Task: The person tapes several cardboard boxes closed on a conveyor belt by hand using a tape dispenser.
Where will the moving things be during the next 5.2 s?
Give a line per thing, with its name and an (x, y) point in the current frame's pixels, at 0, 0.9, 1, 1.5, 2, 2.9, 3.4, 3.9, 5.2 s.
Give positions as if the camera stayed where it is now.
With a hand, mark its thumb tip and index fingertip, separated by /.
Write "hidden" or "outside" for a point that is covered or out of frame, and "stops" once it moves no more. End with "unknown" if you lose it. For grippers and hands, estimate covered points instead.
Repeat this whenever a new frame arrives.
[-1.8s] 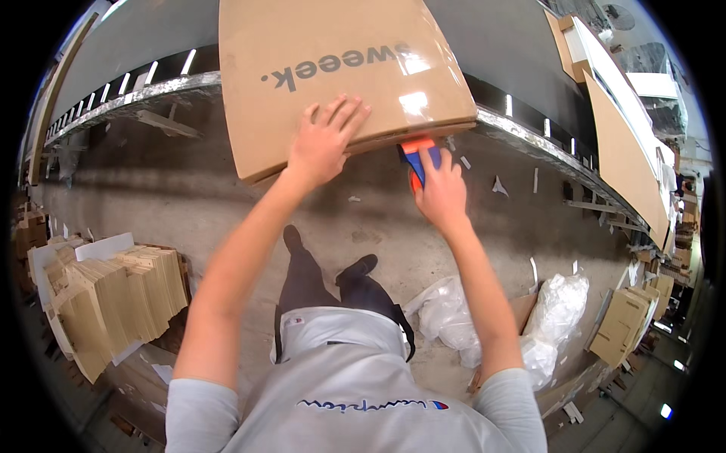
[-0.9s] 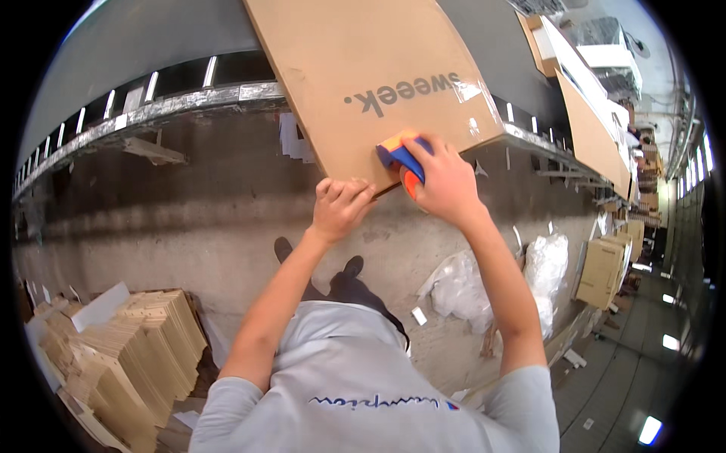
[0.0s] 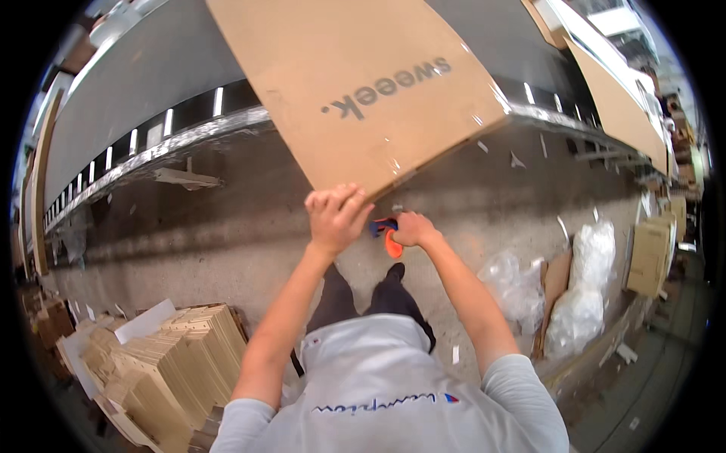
blue and orange tape dispenser: (388, 234) (495, 110) (494, 116) (485, 123) (350, 221) (304, 274) (282, 236) (218, 230) (227, 204)
long flat sweeek cardboard box: (357, 74) (401, 25) (405, 26) (385, 16) (266, 53) (278, 82) (304, 103) (288, 102) (279, 120)
left hand: (368, 203)/(360, 186) (435, 145)/(451, 98) (435, 145)/(453, 98) (437, 127)/(451, 86) (348, 122)/(365, 101) (290, 214)/(338, 205) (321, 193)/(354, 173) (293, 200)/(333, 185) (260, 222)/(304, 187)
right hand: (394, 229)/(392, 214) (500, 103)/(489, 102) (501, 107)/(489, 106) (488, 136)/(501, 118) (342, 245)/(379, 215) (298, 286)/(314, 271) (276, 251)/(313, 238) (227, 238)/(230, 214) (224, 205)/(227, 182)

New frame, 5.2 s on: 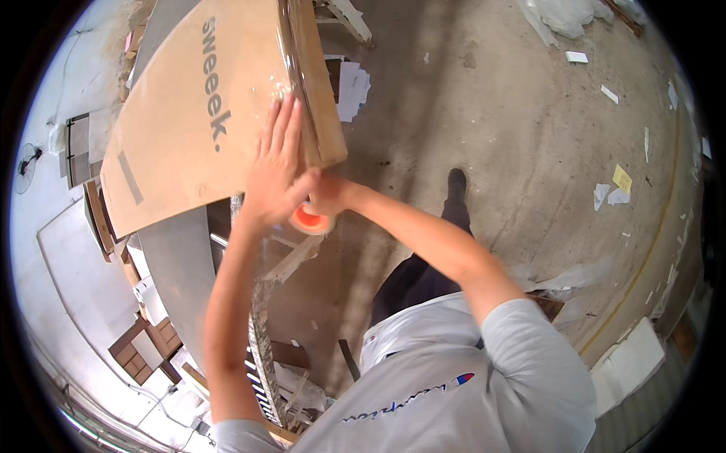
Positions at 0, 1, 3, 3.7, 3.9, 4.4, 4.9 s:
blue and orange tape dispenser: (310, 217) outside outside outside outside outside outside
long flat sweeek cardboard box: (204, 113) (194, 149) (204, 169) (197, 177) stops
left hand: (315, 176)/(295, 109) (300, 26)/(236, 16) (270, 25)/(223, 34) (239, 3)/(235, 8) outside/(245, 1) (293, 25)/(300, 24) outside
right hand: (308, 221)/(288, 208) outside outside outside outside outside outside

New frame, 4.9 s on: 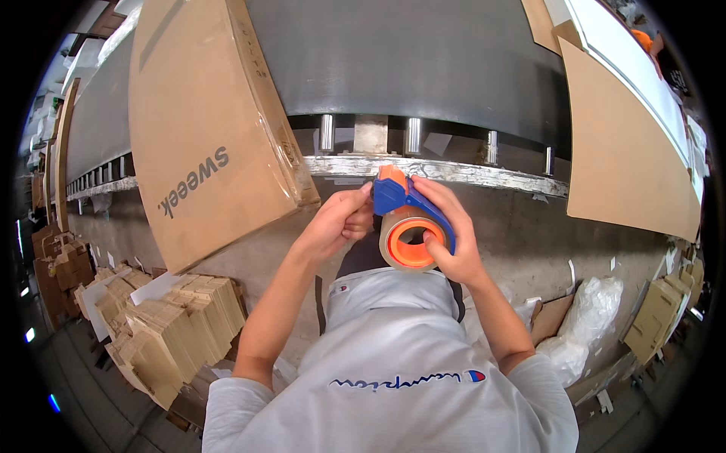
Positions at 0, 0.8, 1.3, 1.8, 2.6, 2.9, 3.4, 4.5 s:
blue and orange tape dispenser: (408, 220) (413, 241) (424, 271) (306, 254) (284, 240) (296, 278) (490, 264) (593, 163)
long flat sweeek cardboard box: (204, 125) (204, 125) (204, 125) (204, 125) (180, 125) (166, 112) (158, 74) (158, 74)
long flat sweeek cardboard box: hidden hidden hidden hidden hidden hidden (646, 82) (629, 52)
left hand: (363, 181)/(361, 212) (375, 230)/(388, 234) (317, 222)/(319, 236) (276, 160)/(277, 153) (273, 205)/(268, 190) (260, 208)/(273, 186) (311, 246)/(313, 236) (522, 6)/outside
right hand: (432, 239)/(416, 188) (433, 271)/(418, 231) (438, 298)/(430, 265) (322, 273)/(317, 238) (293, 239)/(278, 219) (304, 277)/(294, 261) (485, 272)/(485, 257) (588, 170)/(583, 159)

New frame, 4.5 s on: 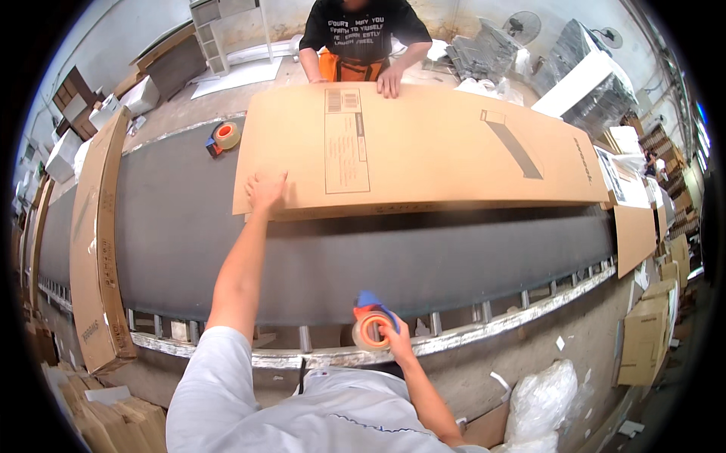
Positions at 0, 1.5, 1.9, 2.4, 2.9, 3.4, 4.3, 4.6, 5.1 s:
blue and orange tape dispenser: (373, 322) (330, 309) stops
long flat sweeek cardboard box: (420, 147) (362, 163) (348, 164) (368, 159) (369, 158) (363, 157) (381, 163) (378, 175) (378, 172)
left hand: (286, 175)/(253, 174) (270, 125)/(273, 125) (261, 122)/(269, 120) (266, 166)/(267, 164) (264, 172)/(261, 170) (255, 171)/(257, 171) (248, 174)/(253, 175) (245, 173)/(250, 177) (244, 177)/(243, 180)
right hand: (379, 327)/(377, 315) (356, 229)/(356, 220) (352, 236)/(353, 229) (346, 228)/(347, 221) (342, 218)/(339, 213) (339, 220)/(336, 215) (329, 222)/(328, 216) (325, 221)/(324, 214) (312, 224)/(314, 216)

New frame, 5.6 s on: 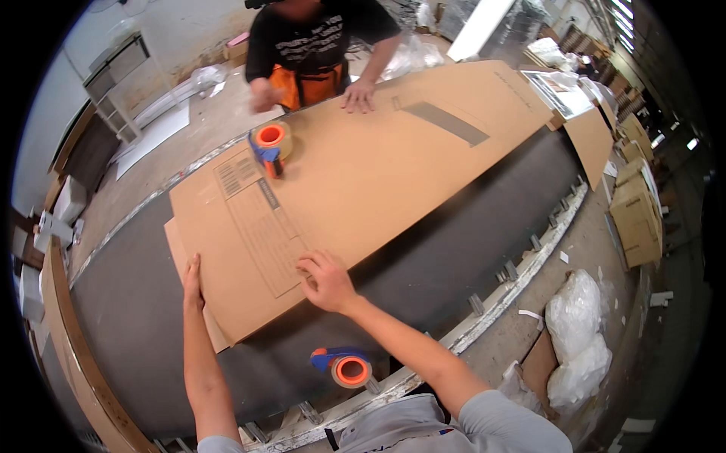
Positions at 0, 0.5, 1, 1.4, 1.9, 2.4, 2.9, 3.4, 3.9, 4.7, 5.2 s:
long flat sweeek cardboard box: (357, 181) (383, 173) (428, 146) (460, 125) (463, 118) (464, 128) (469, 121) (465, 129) (470, 127) (490, 116) (490, 107)
left hand: (195, 254)/(203, 253) (195, 267)/(185, 281) (345, 244)/(323, 235) (459, 162)/(443, 145) (466, 172)/(449, 152) (451, 79)/(450, 74) (450, 60)/(439, 62) (451, 65)/(438, 64) (449, 65)/(435, 74) (467, 65)/(454, 66) (460, 59)/(443, 63)
right hand: (311, 277)/(309, 268) (398, 222)/(404, 198) (422, 225)/(411, 215) (497, 128)/(491, 124) (457, 69)/(452, 62) (452, 63)/(452, 68) (460, 60)/(458, 62) (450, 64)/(450, 68) (455, 61)/(455, 64) (537, 135)/(533, 132) (535, 134)/(531, 133)

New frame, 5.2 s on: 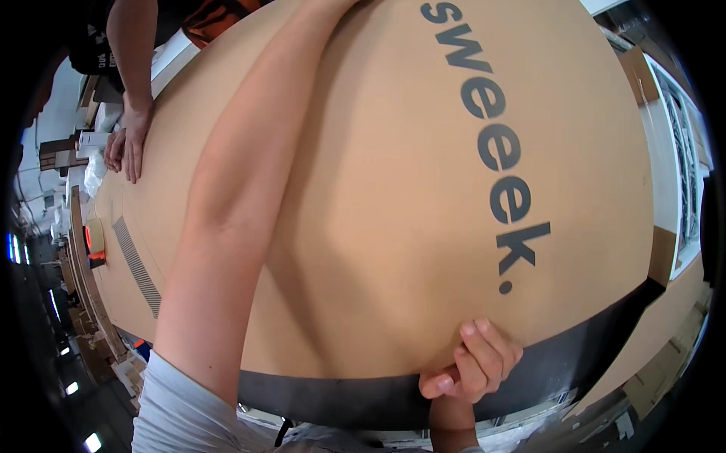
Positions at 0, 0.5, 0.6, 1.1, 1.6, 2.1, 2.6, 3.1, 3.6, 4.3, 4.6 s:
long flat sweeek cardboard box: (329, 193) (340, 202) (344, 205) (355, 176) (429, 165) (327, 170) (290, 171) (232, 215) stops
left hand: outside outside outside outside outside outside outside (460, 330)/(463, 248) (465, 313)/(469, 241) (467, 319)/(467, 248) (463, 319)/(461, 249)
right hand: (444, 373)/(459, 347) (407, 337)/(418, 313) (403, 335)/(413, 313) (482, 325)/(484, 321) (538, 311)/(547, 300) (493, 302)/(498, 292) outside outside outside outside outside

